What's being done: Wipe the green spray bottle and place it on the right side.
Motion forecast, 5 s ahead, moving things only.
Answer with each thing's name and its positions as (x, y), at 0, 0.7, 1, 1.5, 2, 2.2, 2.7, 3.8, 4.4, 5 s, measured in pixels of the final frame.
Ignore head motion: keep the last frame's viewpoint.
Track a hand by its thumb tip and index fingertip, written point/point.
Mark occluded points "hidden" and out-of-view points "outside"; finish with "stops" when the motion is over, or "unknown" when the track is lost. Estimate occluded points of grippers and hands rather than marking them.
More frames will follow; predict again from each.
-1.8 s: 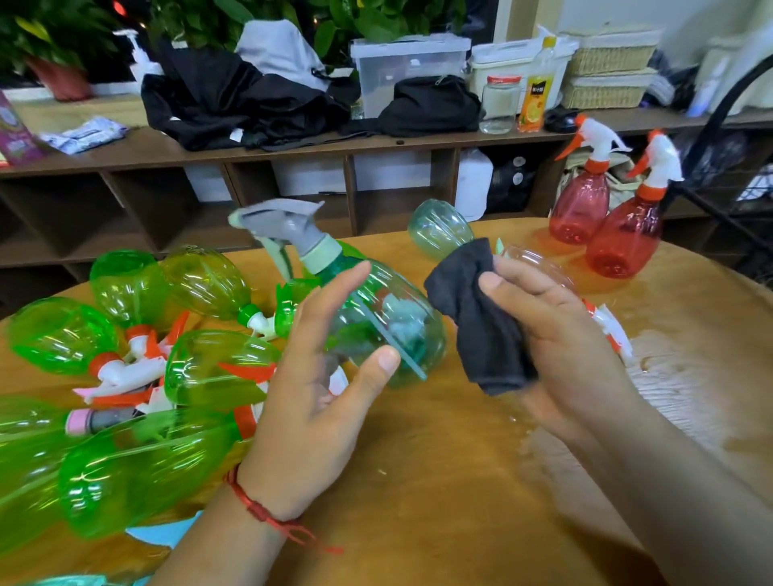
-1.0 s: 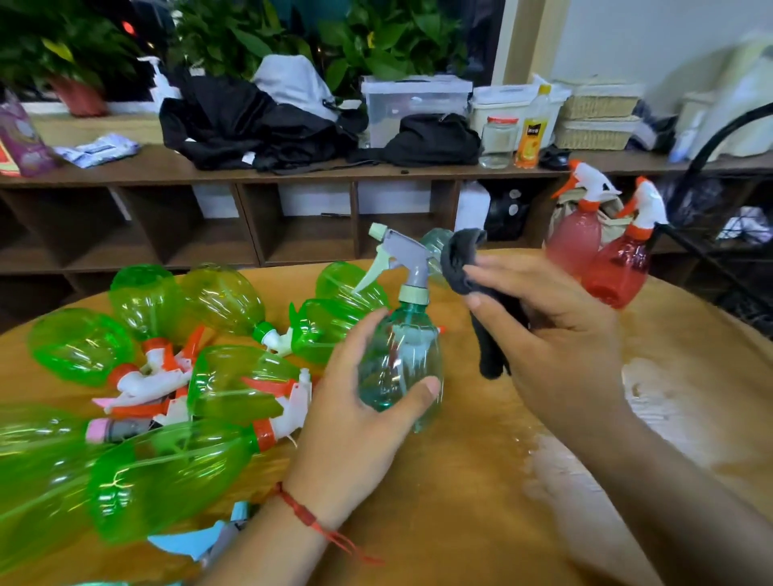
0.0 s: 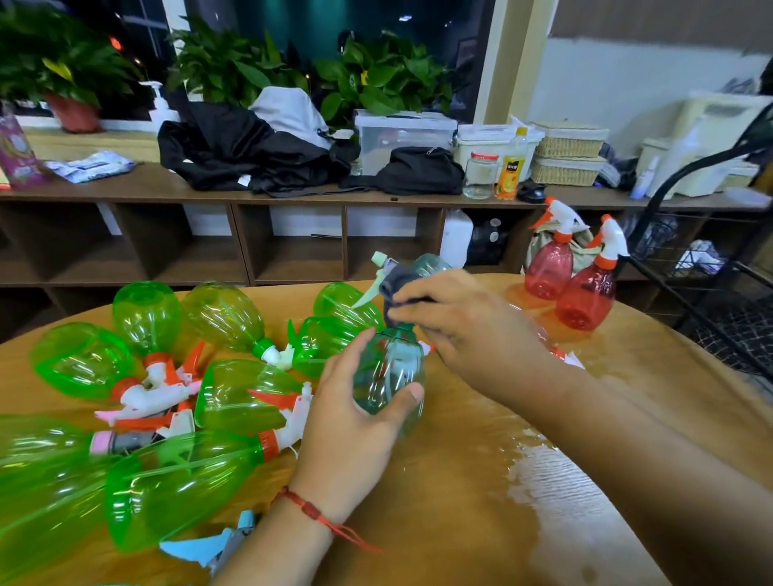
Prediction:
teal-green spray bottle with grey head: (389, 365) (385, 361) (403, 358) (390, 357) (387, 356) (395, 358) (391, 354) (414, 359) (409, 359) (400, 370)
dark grey cloth: (400, 288) (400, 274) (441, 249) (459, 298) (454, 285) (438, 288) (464, 319) (466, 355) (462, 241) (364, 285)
left hand: (421, 387)/(378, 323) (413, 377)/(369, 315) (436, 389)/(389, 317) (421, 380)/(375, 314) (419, 376)/(372, 313) (427, 381)/(381, 315) (418, 386)/(381, 308) (399, 369)/(383, 317) (441, 401)/(389, 313) (439, 388)/(379, 313)
right hand: (423, 320)/(394, 310) (418, 306)/(393, 293) (438, 229)/(412, 209) (463, 268)/(434, 254) (463, 270)/(434, 250) (442, 269)/(412, 249) (437, 290)/(426, 260) (440, 331)/(440, 292) (456, 244)/(450, 209) (422, 319)/(375, 295)

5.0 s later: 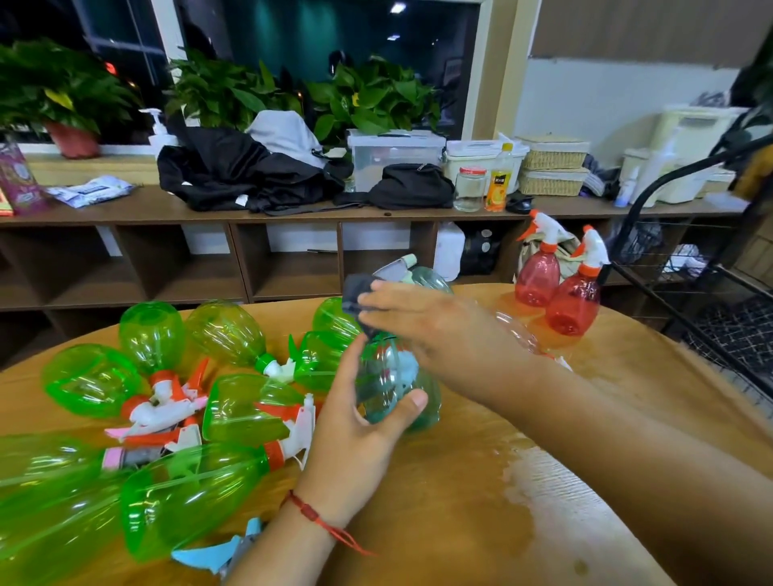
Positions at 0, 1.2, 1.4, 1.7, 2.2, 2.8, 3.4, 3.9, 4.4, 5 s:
teal-green spray bottle with grey head: (396, 378) (373, 356) (368, 352) (363, 354) (395, 373) (524, 377) (626, 316) (618, 326) stops
dark grey cloth: (360, 300) (428, 304) (446, 319) (428, 324) (482, 317) (669, 362) (693, 293) (712, 312) (659, 348) (446, 378)
left hand: (432, 394)/(375, 326) (406, 385)/(354, 315) (402, 379)/(351, 312) (394, 383)/(347, 312) (427, 409)/(391, 327) (562, 428)/(538, 330) (575, 393)/(585, 355) (584, 394)/(593, 360) (556, 422)/(555, 383) (343, 393)/(342, 348)
right hand: (415, 330)/(370, 309) (421, 272)/(403, 249) (435, 284)/(414, 269) (428, 295)/(407, 275) (479, 292)/(476, 249) (646, 314)/(642, 290) (691, 263)/(686, 243) (698, 289)/(708, 255) (645, 313)/(652, 287) (452, 356)/(442, 335)

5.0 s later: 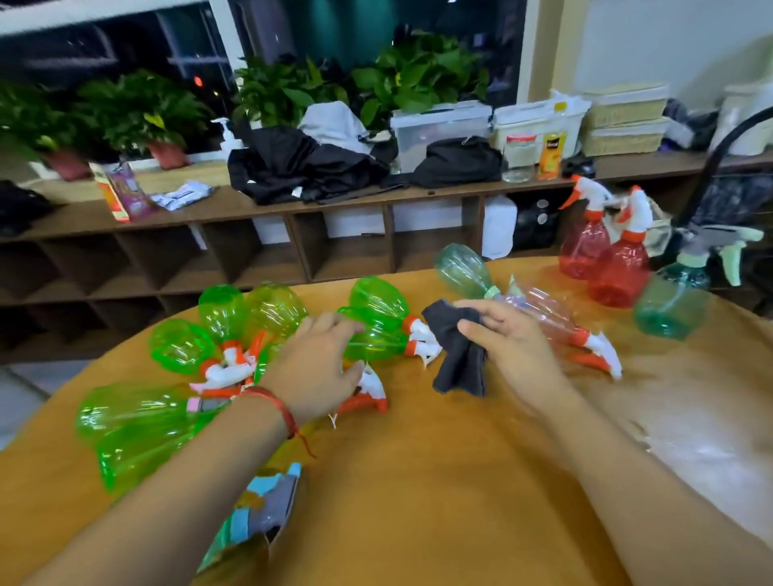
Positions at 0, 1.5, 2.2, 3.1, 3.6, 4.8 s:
dark grey cloth: (458, 348) (481, 344) (498, 359) (468, 324) (452, 372) (459, 387)
bright green spray bottle with white and orange head: (374, 338) (331, 322) (425, 347) (405, 345) stops
left hand: (364, 359)/(365, 321) (340, 347)/(354, 286) (429, 320)/(429, 313) (405, 333)/(394, 312) (404, 331)/(383, 306) (410, 338)/(388, 308)
right hand: (464, 327)/(454, 308) (491, 320)/(484, 303) (510, 312)/(505, 307) (490, 326)/(465, 313) (454, 353)/(435, 344) (477, 417)/(468, 408)

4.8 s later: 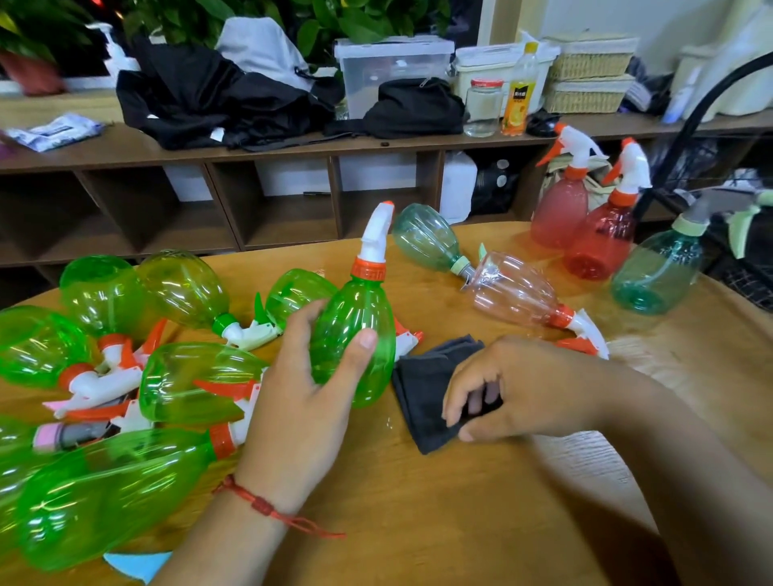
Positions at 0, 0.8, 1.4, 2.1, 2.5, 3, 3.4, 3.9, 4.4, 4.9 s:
dark grey cloth: (432, 393) (430, 378) (446, 315) (420, 312) (418, 306) (388, 337) (426, 304) (399, 336) (427, 302) (394, 343)
bright green spray bottle with white and orange head: (355, 338) (355, 342) (375, 346) (395, 351) (401, 359) (346, 328) (409, 358) (350, 325) (414, 362) (352, 337)
left hand: (370, 337)/(337, 290) (371, 335)/(336, 292) (374, 338)/(372, 314) (442, 420)/(367, 277) (444, 429)/(377, 276) (427, 387)/(325, 269) (443, 429)/(386, 285) (413, 384)/(332, 273) (449, 443)/(396, 298) (415, 392)/(339, 279)
right hand: (457, 432)/(444, 420) (439, 399)/(417, 376) (465, 286)/(450, 286) (437, 316)/(423, 303) (435, 318)/(418, 295) (419, 348)/(392, 337) (446, 311)/(419, 288) (436, 343)/(394, 333) (455, 318)/(420, 297) (424, 345)/(386, 354)

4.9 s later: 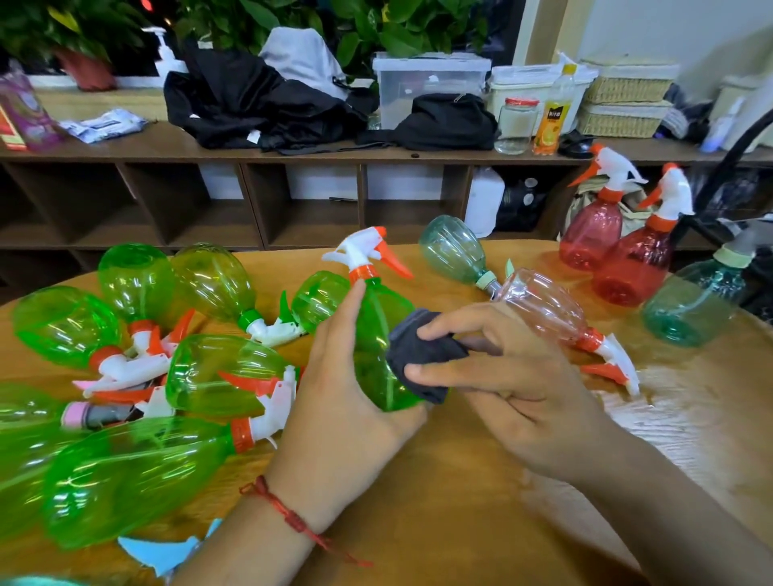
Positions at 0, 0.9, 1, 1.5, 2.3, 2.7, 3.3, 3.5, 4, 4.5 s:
dark grey cloth: (423, 352) (428, 329) (423, 345) (439, 314) (438, 315) (426, 336) (430, 332) (430, 344) (474, 302) (435, 331)
bright green spray bottle with white and orange head: (379, 342) (407, 355) (381, 340) (425, 363) (427, 371) (374, 331) (415, 359) (390, 347) (456, 375) (409, 354)
left hand: (439, 404)/(371, 283) (460, 423)/(390, 294) (447, 405)/(371, 290) (469, 432)/(409, 295) (457, 429)/(411, 292) (438, 389)/(353, 279) (468, 424)/(395, 296) (462, 409)/(382, 291) (487, 454)/(422, 298) (455, 409)/(389, 286)
right hand: (454, 357)/(414, 362) (466, 343)/(425, 329) (464, 353)/(415, 350) (475, 330)/(438, 314) (467, 326)/(436, 304) (464, 342)/(430, 323) (470, 342)/(427, 332) (472, 351)/(429, 348) (487, 321)/(461, 288) (468, 341)/(434, 327)

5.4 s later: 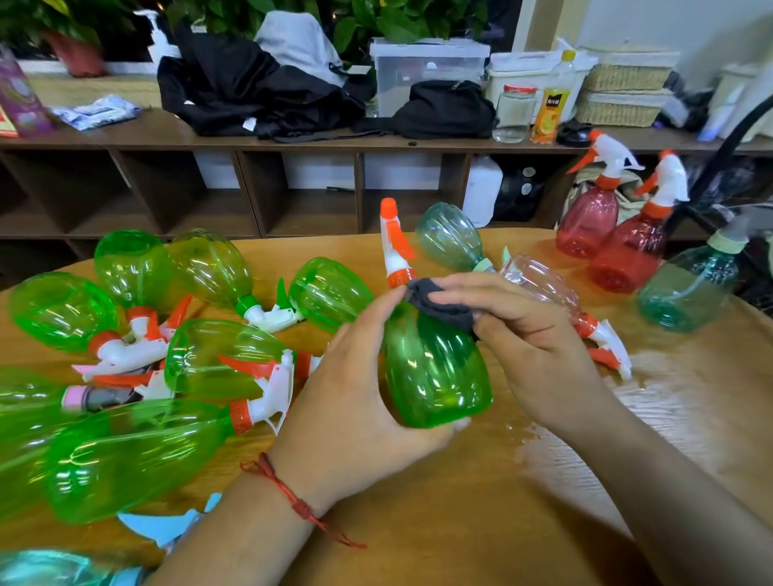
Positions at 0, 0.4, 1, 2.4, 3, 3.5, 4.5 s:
dark grey cloth: (440, 303) (412, 335) (443, 302) (420, 328) (456, 291) (420, 329) (423, 321)
bright green spray bottle with white and orange head: (432, 359) (366, 312) (435, 358) (379, 321) (443, 355) (372, 317) (398, 340)
left hand: (469, 429)/(416, 280) (420, 373)/(353, 256) (457, 425)/(421, 285) (432, 381)/(368, 265) (476, 443)/(425, 287) (428, 369)/(356, 260) (442, 392)/(384, 274)
right hand: (474, 318)/(437, 302) (447, 342)/(414, 331) (473, 311)/(440, 294) (453, 332)/(423, 325) (481, 303)/(448, 281) (452, 338)/(423, 321) (456, 330)/(426, 312)

